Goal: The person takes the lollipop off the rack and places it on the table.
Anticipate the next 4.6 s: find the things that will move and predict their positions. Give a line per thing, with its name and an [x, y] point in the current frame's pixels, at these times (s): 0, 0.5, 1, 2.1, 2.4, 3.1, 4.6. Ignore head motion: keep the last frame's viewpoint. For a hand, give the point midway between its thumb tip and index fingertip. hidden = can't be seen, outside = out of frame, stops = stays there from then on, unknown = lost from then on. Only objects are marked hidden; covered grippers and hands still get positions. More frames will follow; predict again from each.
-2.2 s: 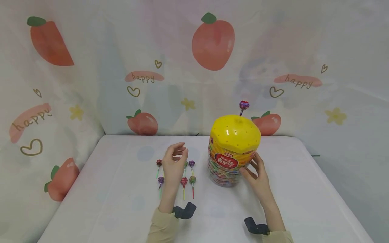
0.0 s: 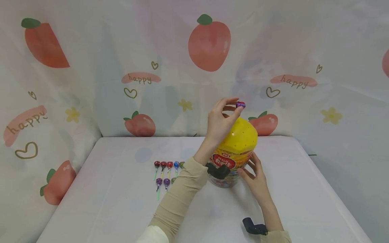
purple-wrapped lollipop with yellow stick: [240, 107] [238, 102] [232, 107] [199, 152] [191, 160] [173, 170] [150, 182]
left hand: [247, 104] [245, 100] [237, 104] [205, 148] [197, 156] [179, 167] [160, 177]

